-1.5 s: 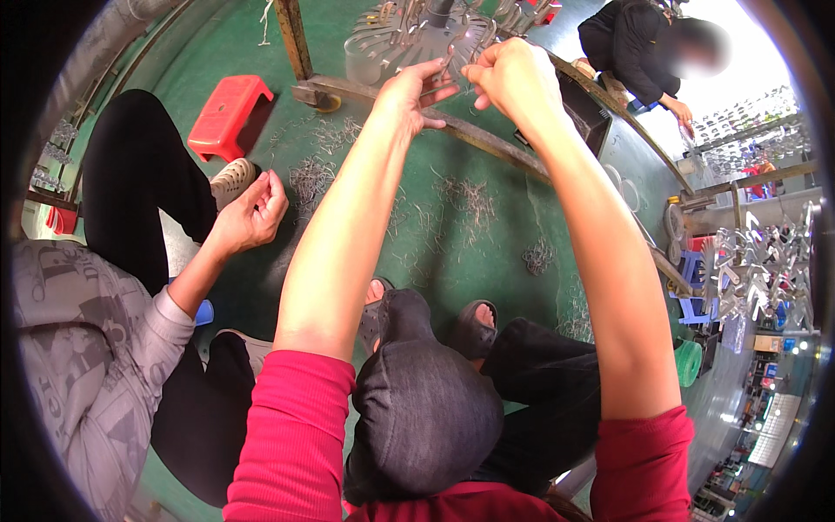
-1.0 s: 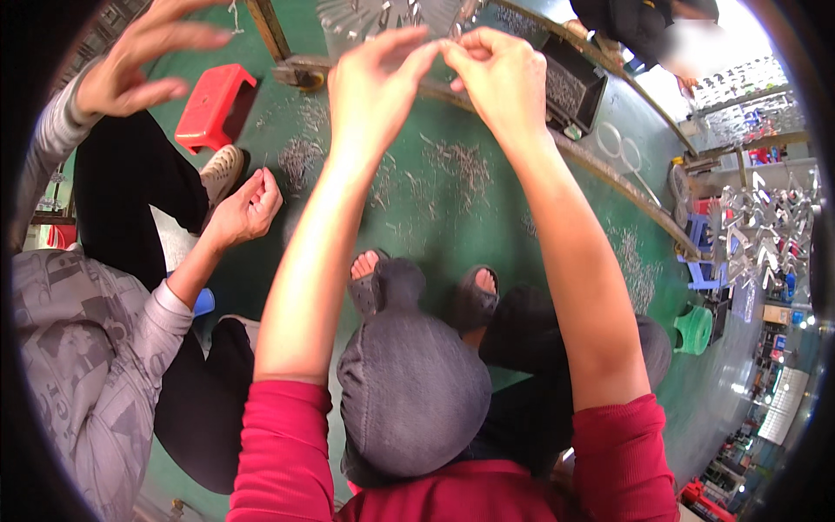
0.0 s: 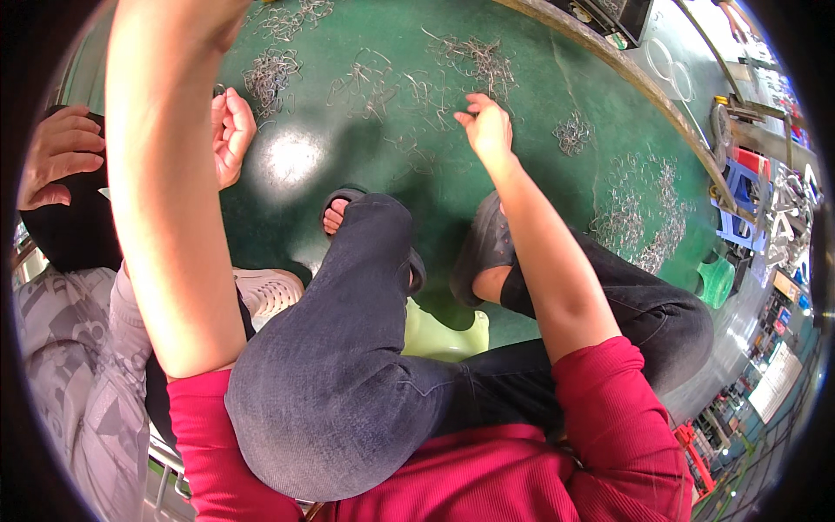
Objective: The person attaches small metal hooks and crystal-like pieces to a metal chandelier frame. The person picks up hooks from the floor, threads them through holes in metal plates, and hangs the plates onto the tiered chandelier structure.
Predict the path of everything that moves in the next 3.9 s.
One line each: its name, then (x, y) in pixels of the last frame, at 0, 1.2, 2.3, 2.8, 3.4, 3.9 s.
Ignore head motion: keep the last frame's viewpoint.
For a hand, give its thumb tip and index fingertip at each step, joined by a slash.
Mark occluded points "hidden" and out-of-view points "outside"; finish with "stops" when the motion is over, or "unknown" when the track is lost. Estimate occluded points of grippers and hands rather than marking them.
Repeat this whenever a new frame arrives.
right hand: (435, 117)/(441, 105) outside outside outside outside unknown

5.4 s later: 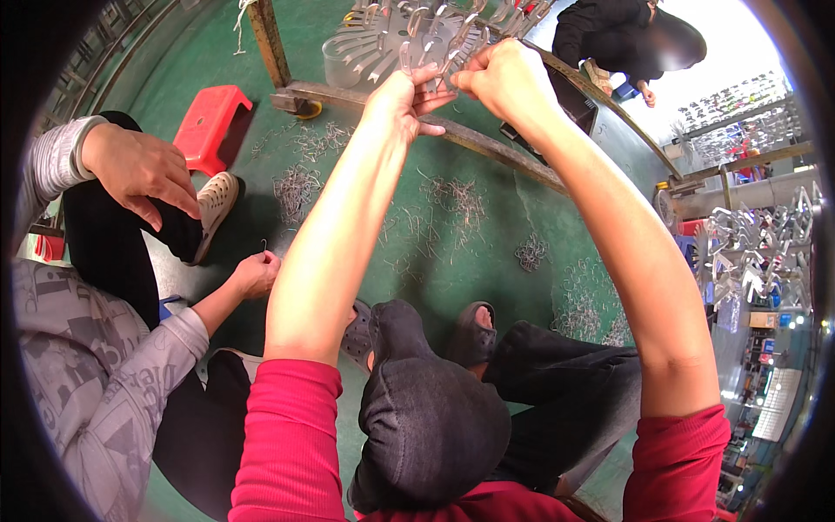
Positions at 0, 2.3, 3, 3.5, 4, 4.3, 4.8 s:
tiered metal chandelier frame: (411, 29) outside outside outside outside outside outside
left hand: (429, 65)/(437, 71) (392, 275)/(376, 248) (413, 271)/(403, 239) (342, 36)/(334, 59) (359, 56)/(362, 60) (367, 65)/(371, 69) (370, 75)/(375, 80)
right hand: (457, 83)/(470, 77) (734, 484)/(764, 440) unknown

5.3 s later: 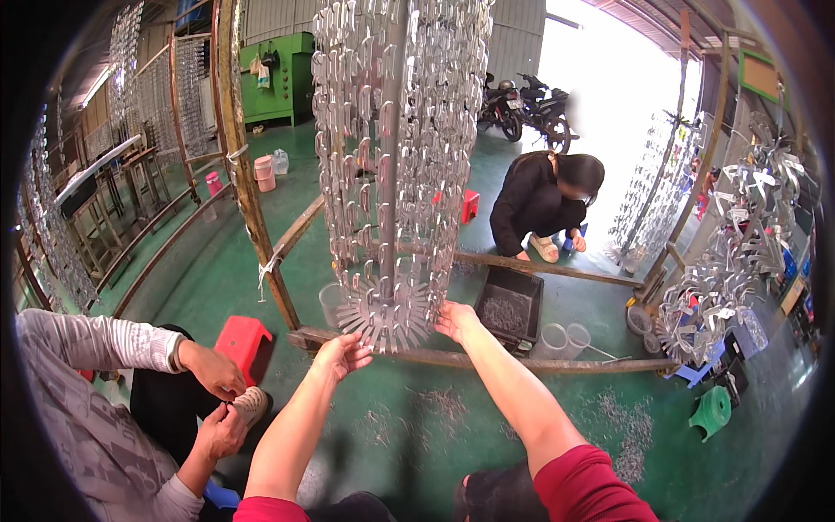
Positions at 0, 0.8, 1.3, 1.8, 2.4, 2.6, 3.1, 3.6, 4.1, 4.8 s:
tiered metal chandelier frame: (394, 176) (379, 296) (390, 326) (402, 300) stops
small metal wire hook: hidden hidden hidden hidden hidden hidden hidden hidden (403, 409) (443, 337)
left hand: (356, 334)/(360, 335) (345, 333)/(355, 343) (347, 332)/(355, 333) (304, 410)/(301, 401) (337, 444)/(336, 430) (329, 435)/(330, 425) (302, 435)/(303, 424) (304, 422)/(306, 412) (357, 385)/(353, 376) (410, 326)/(400, 318)
right hand: (438, 303)/(432, 301) (425, 338)/(423, 326) (441, 330)/(444, 329) (444, 387)/(444, 386) (392, 439)/(390, 438) (363, 437)/(353, 420) (347, 401)/(348, 399) (325, 387)/(327, 382) (410, 408)/(410, 404) (446, 345)/(444, 340)

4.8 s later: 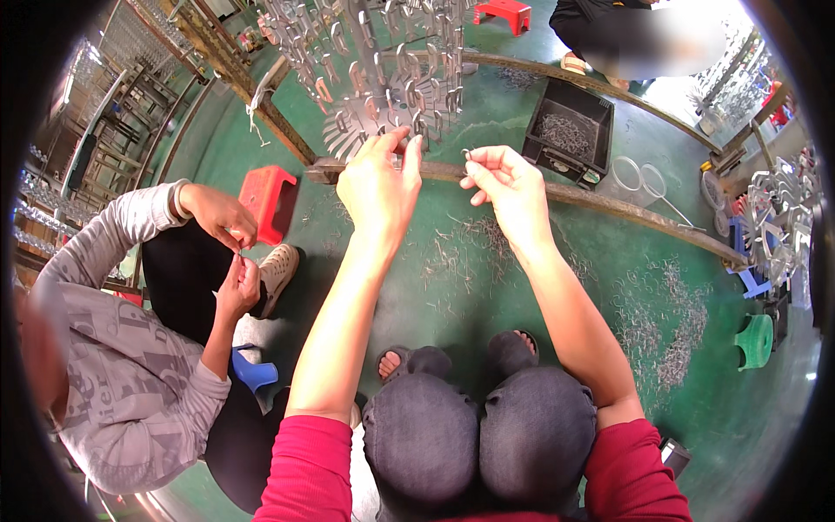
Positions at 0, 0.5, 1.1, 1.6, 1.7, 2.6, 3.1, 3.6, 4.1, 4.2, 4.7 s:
tiered metal chandelier frame: (378, 72) (396, 74) (394, 95) (389, 100) (389, 100) (411, 124) (423, 138) hidden hidden hidden hidden
small metal wire hook: (466, 154) (477, 161) (434, 156) (423, 154) (426, 152) hidden hidden hidden hidden hidden hidden
left hand: (416, 140)/(404, 131) (416, 134)/(405, 129) (423, 154)/(412, 150) (412, 161)/(402, 157) (409, 170)/(399, 162) (411, 148)/(398, 141) (351, 194)/(347, 193) (247, 258)/(246, 262) (238, 236)/(237, 239) (236, 229)/(236, 231) (228, 216)/(225, 216)
right hand: (471, 165)/(468, 159) (479, 174)/(477, 166) (443, 159)/(441, 150) (432, 156)/(432, 147) (431, 153)/(431, 144) (441, 142)/(440, 136) (438, 299)/(436, 296) (392, 275)/(393, 271) (387, 290)/(375, 285) (382, 288)/(373, 287) (365, 250)/(360, 245)

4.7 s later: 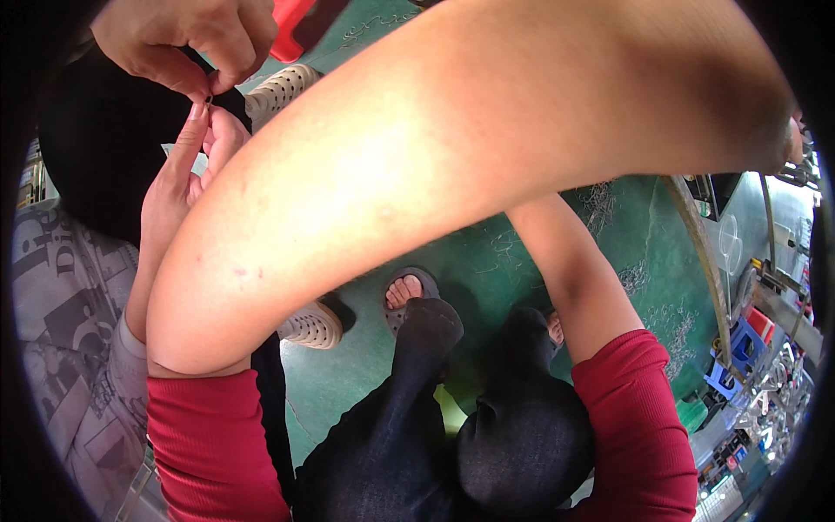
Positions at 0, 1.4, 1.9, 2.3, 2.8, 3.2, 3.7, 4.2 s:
small metal wire hook: hidden hidden hidden hidden hidden hidden (625, 194) (756, 223)
right hand: (429, 115)/(423, 103) (449, 187)/(437, 176) (418, 158)/(410, 142) (423, 143)/(412, 132) (373, 166)/(374, 164) (402, 169)/(404, 169) (624, 212)/(618, 195) (749, 246)/(754, 230)

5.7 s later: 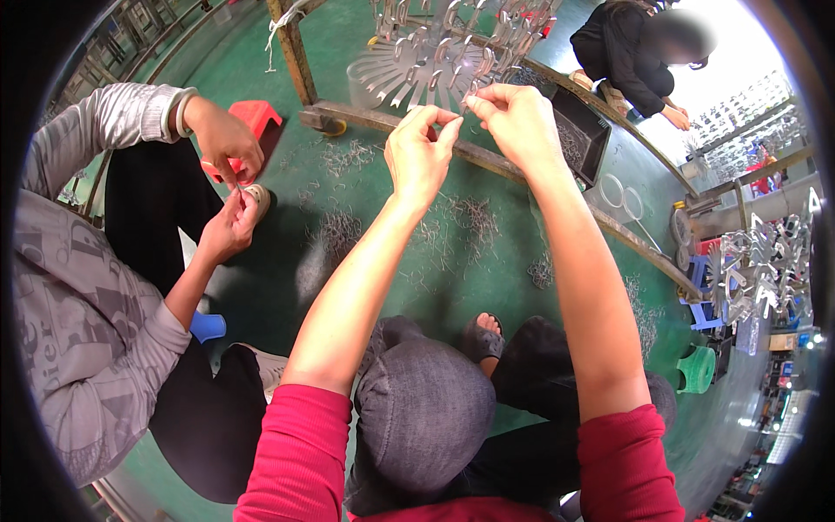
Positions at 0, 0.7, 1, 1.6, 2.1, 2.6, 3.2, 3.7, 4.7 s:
left hand: (460, 123)/(452, 121) (460, 134)/(451, 126) (406, 104)/(433, 117) (429, 84)/(438, 93) (437, 94)/(444, 104) (432, 96)/(438, 106) (439, 90)/(442, 97) (441, 94)/(449, 100) (442, 92)/(454, 109)
right hand: (471, 100)/(477, 99) (463, 95)/(475, 107) (455, 95)/(467, 93) (455, 95)/(466, 92) (467, 100)/(477, 96) (465, 98)/(476, 98) (467, 101)/(480, 100) (470, 99)/(479, 102) (480, 102)/(480, 98)

